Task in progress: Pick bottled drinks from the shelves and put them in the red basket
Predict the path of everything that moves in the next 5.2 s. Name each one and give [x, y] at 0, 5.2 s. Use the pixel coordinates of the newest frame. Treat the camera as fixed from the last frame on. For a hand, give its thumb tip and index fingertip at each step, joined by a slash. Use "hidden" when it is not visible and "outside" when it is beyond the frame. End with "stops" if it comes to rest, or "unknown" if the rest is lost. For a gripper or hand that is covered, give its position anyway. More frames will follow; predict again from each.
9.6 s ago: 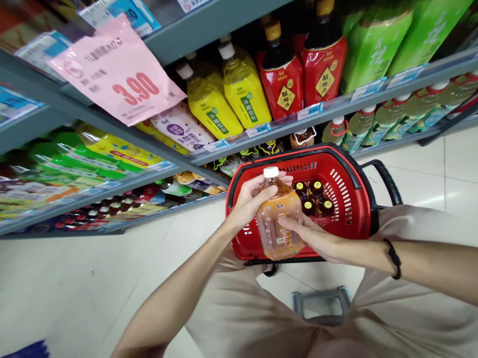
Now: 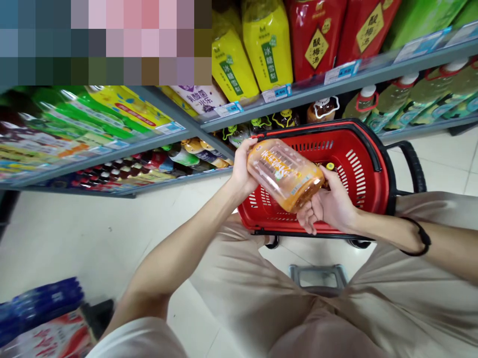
right hand: [317, 164]/[299, 210] [333, 202]/[337, 199]

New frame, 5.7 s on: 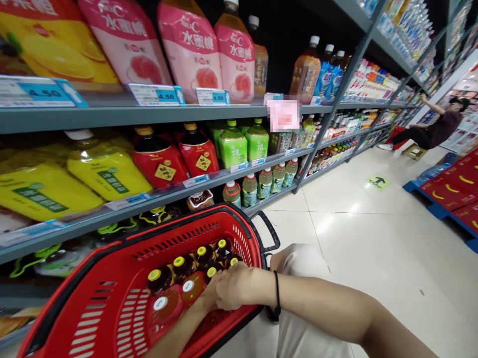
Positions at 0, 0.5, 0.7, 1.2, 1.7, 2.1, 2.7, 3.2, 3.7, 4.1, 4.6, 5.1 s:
pale tea bottle with mint-green label and red carry loop: [232, 195] [232, 195] [232, 195] [232, 195] [232, 195] [232, 195] [232, 195] [232, 195] [231, 195] [234, 198] [248, 193] [275, 195]

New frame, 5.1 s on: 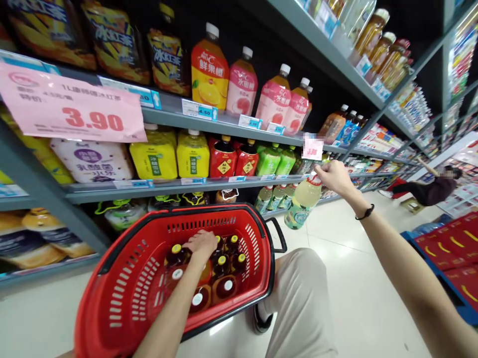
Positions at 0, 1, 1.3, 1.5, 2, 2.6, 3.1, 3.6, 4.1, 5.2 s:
pale tea bottle with mint-green label and red carry loop: [303, 201] [242, 228] [239, 219] [237, 220] [236, 221] [238, 223] [244, 220] [248, 217] [227, 215] [213, 215]
left hand: [214, 232]/[203, 234] [239, 217]/[239, 201] [232, 218]/[230, 195] [230, 221]/[225, 194] [228, 221]/[225, 192] [226, 211]/[227, 192] [226, 204]/[228, 185] [237, 208]/[225, 192] [201, 200]/[221, 195] [179, 201]/[195, 196]
right hand: [315, 166]/[327, 177] [248, 241]/[243, 226] [248, 257]/[241, 236] [247, 254]/[240, 233] [246, 253]/[243, 234] [247, 257]/[247, 237] [264, 232]/[243, 249] [267, 221]/[243, 238] [251, 242]/[253, 220] [247, 224]/[236, 226]

